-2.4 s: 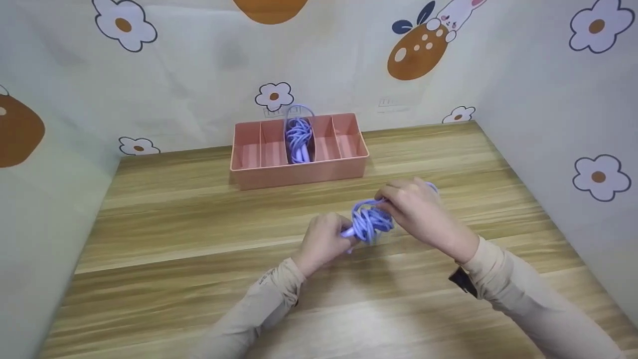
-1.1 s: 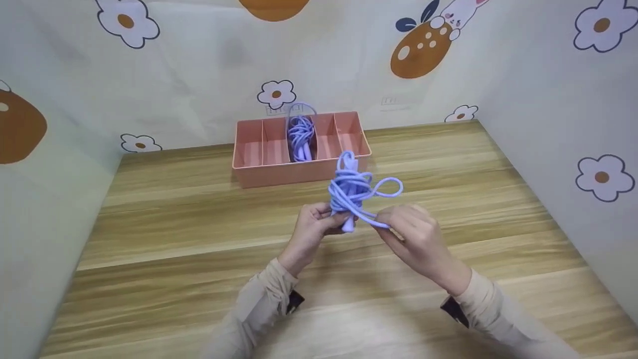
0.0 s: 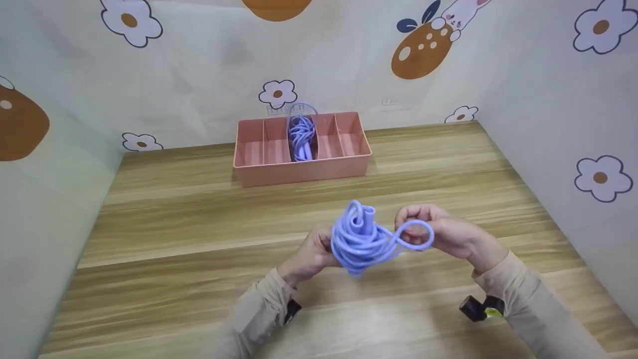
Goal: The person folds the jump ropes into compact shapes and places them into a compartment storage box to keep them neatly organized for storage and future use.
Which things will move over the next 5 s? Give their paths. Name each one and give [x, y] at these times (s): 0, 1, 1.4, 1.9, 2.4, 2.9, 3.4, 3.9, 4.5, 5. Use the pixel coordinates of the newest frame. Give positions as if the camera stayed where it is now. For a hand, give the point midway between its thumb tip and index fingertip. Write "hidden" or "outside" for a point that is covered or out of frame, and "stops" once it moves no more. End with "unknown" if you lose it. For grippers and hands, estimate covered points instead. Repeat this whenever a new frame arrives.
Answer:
bundled lavender jump rope: [359, 241] [374, 260] [366, 250] [363, 245] [364, 242] [367, 241] [368, 242] [369, 240] [369, 226] [373, 218]
left hand: [352, 263] [348, 276] [345, 268] [342, 259] [343, 253] [346, 251] [348, 253] [349, 251] [350, 230] [353, 225]
right hand: [399, 233] [385, 233] [382, 233] [381, 225] [384, 227] [394, 218] [392, 218] [398, 222] [399, 211] [404, 203]

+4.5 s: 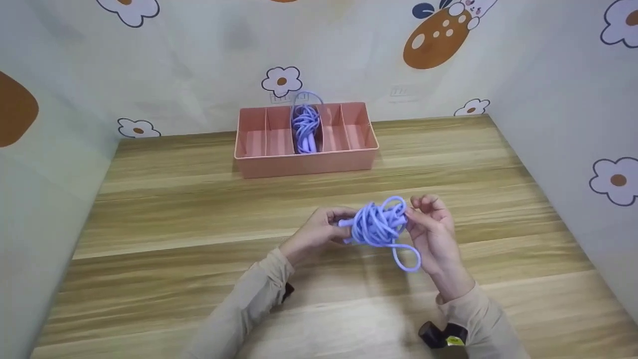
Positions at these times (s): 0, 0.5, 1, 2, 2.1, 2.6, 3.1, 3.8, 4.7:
left hand: [355, 228] [359, 223] [350, 226] [353, 226] [354, 227] [345, 225] [345, 218] [349, 220] [343, 215]
right hand: [408, 211] [414, 203] [398, 213] [403, 230] [403, 230] [399, 231] [395, 228] [397, 232] [396, 218]

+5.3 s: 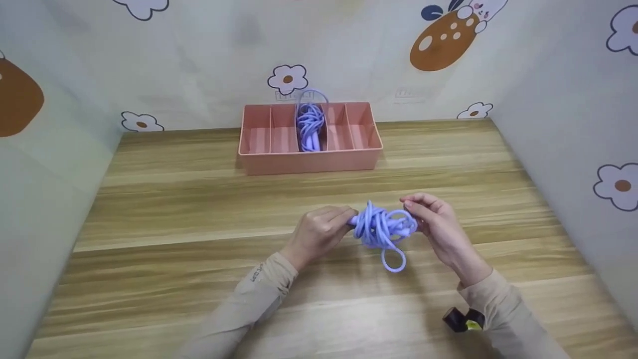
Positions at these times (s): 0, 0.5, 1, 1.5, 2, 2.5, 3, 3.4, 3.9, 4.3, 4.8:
bundled lavender jump rope: [380, 227] [383, 238] [382, 235] [380, 235] [377, 233] [380, 232] [373, 231] [374, 215] [372, 212] [370, 217] [369, 221]
left hand: [352, 221] [357, 235] [353, 242] [354, 241] [354, 236] [355, 226] [350, 222] [349, 214] [348, 212] [345, 217] [342, 220]
right hand: [401, 208] [393, 211] [390, 209] [388, 229] [391, 233] [394, 232] [388, 236] [391, 220] [387, 211] [387, 222] [383, 229]

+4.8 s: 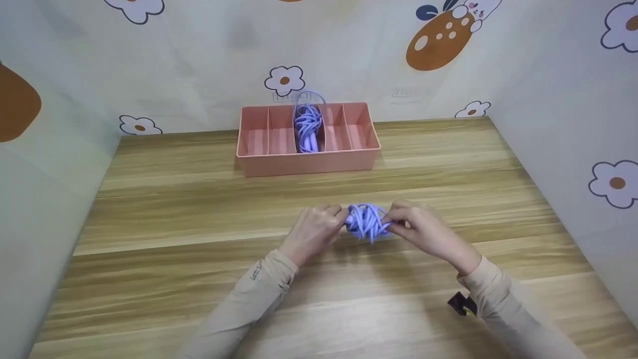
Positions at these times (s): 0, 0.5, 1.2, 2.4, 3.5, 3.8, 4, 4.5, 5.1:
bundled lavender jump rope: [367, 221] [368, 213] [365, 206] [370, 194] [364, 169] [361, 161] [359, 154] [350, 133] [342, 117]
left hand: [340, 220] [344, 213] [342, 208] [337, 210] [344, 195] [346, 189] [347, 183] [345, 160] [339, 145]
right hand: [381, 229] [386, 217] [381, 211] [386, 208] [379, 178] [375, 169] [370, 163] [361, 137] [347, 118]

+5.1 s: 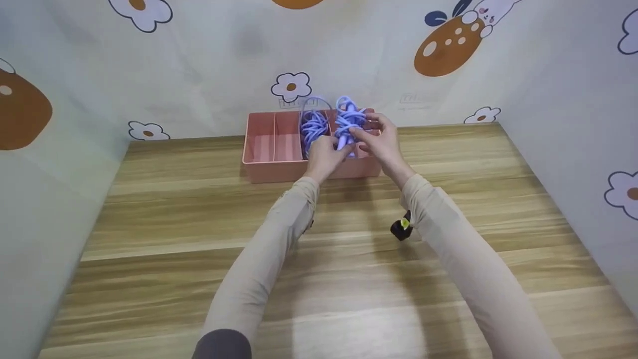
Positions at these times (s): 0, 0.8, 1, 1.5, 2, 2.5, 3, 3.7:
left hand: [346, 152] [342, 149] [340, 149] [339, 151] [340, 153] [339, 155] [338, 151] [313, 150]
right hand: [353, 125] [347, 124] [346, 124] [343, 129] [344, 133] [346, 136] [343, 136] [370, 141]

